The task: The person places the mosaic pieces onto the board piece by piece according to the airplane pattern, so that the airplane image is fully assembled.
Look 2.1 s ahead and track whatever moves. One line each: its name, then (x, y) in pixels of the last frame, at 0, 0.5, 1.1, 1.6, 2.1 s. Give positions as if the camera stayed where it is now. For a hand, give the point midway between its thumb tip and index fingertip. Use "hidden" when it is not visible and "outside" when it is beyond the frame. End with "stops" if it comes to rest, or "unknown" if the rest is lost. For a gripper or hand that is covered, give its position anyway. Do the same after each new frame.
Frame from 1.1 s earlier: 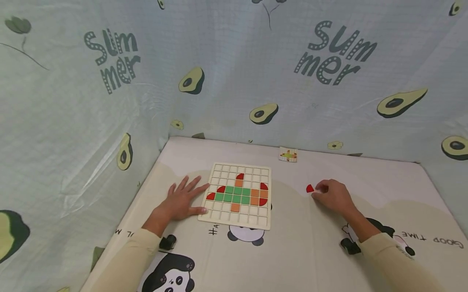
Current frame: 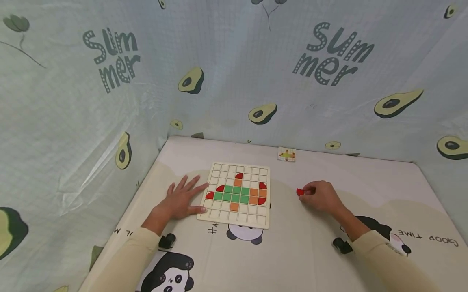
red quarter-circle mosaic piece: (300, 192) (284, 197) (269, 203) (249, 211) (234, 216)
right hand: (298, 195) (283, 201) (268, 207) (249, 215) (233, 219)

